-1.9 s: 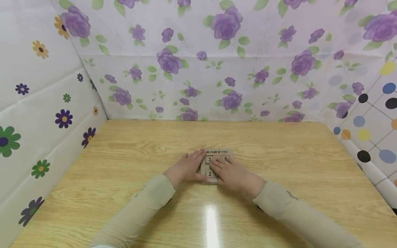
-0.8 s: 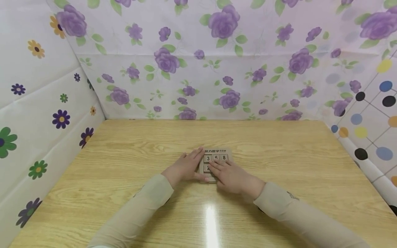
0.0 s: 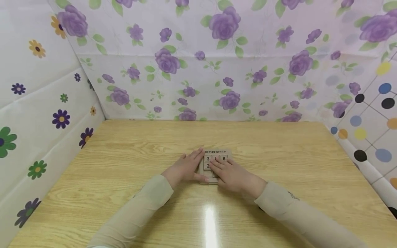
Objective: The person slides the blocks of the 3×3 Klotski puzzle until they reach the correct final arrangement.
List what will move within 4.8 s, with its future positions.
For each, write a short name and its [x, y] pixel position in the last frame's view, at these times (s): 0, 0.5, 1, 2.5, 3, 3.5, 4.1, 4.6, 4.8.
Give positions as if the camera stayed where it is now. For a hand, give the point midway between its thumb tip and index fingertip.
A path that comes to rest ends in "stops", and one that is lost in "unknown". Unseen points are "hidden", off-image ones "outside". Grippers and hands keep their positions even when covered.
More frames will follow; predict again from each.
wooden number 1 tile: hidden [216, 173] [214, 173] [208, 173] stops
wooden number 7 tile: [224, 165] [224, 165] [224, 165] [224, 165] [224, 165] [224, 165] [224, 166] [225, 173] [225, 173]
right hand: [211, 170] [219, 175] [217, 177] [227, 175] [222, 176] [219, 175] [223, 172] [223, 179] [224, 181]

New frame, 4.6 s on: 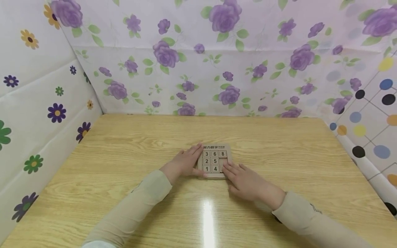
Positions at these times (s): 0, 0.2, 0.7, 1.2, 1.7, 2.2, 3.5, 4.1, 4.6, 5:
wooden number 6 tile: [215, 154] [215, 154] [215, 154] [215, 154] [215, 154] [215, 154] [220, 154] [223, 154] hidden hidden
right hand: [222, 175] [222, 177] [223, 163] [221, 160] [222, 164] [223, 168] [217, 160] [222, 161] [214, 161] [208, 163]

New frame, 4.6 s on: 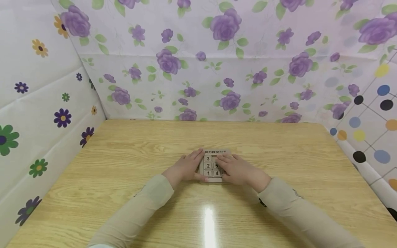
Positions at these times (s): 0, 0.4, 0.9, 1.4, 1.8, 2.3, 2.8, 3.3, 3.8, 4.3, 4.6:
wooden number 3 tile: [208, 158] [208, 158] [208, 158] [209, 159] [210, 158] [216, 158] stops
right hand: [215, 165] [209, 167] [209, 165] [207, 165] [209, 165] [215, 165] [213, 164] [206, 167] [206, 168] [207, 171] unknown

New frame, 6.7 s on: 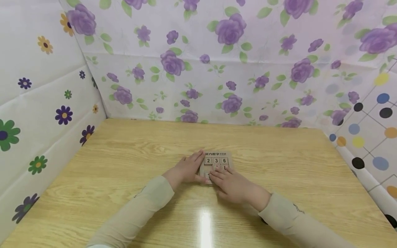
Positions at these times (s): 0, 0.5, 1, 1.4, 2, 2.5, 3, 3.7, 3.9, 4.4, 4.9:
wooden number 1 tile: [209, 176] [209, 175] [208, 168] stops
wooden number 4 tile: [217, 175] [217, 175] [217, 175] [217, 175] [217, 175] [217, 175] [217, 175] [218, 174] [217, 175] [214, 175] [209, 175]
right hand: [210, 181] [210, 180] [209, 174] [209, 172] [219, 175] [220, 182] stops

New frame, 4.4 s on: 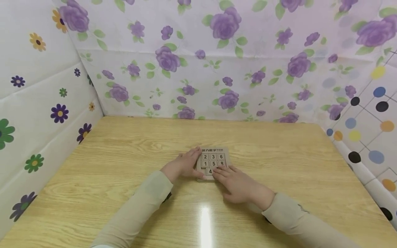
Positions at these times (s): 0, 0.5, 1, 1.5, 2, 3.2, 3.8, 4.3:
wooden number 7 tile: hidden hidden [222, 171] [218, 171] [214, 171] stops
wooden number 8 tile: [222, 163] [222, 163] [222, 163] [222, 163] [222, 163] [222, 171] stops
right hand: [215, 182] [210, 181] [223, 178] [221, 179] [216, 180] [222, 179] [221, 169] [218, 165]

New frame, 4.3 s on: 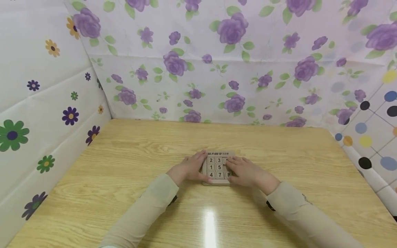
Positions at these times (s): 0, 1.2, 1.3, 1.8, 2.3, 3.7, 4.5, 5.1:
wooden number 3 tile: [219, 161] [219, 160] [220, 160] [223, 160] [227, 160] hidden [227, 160] hidden

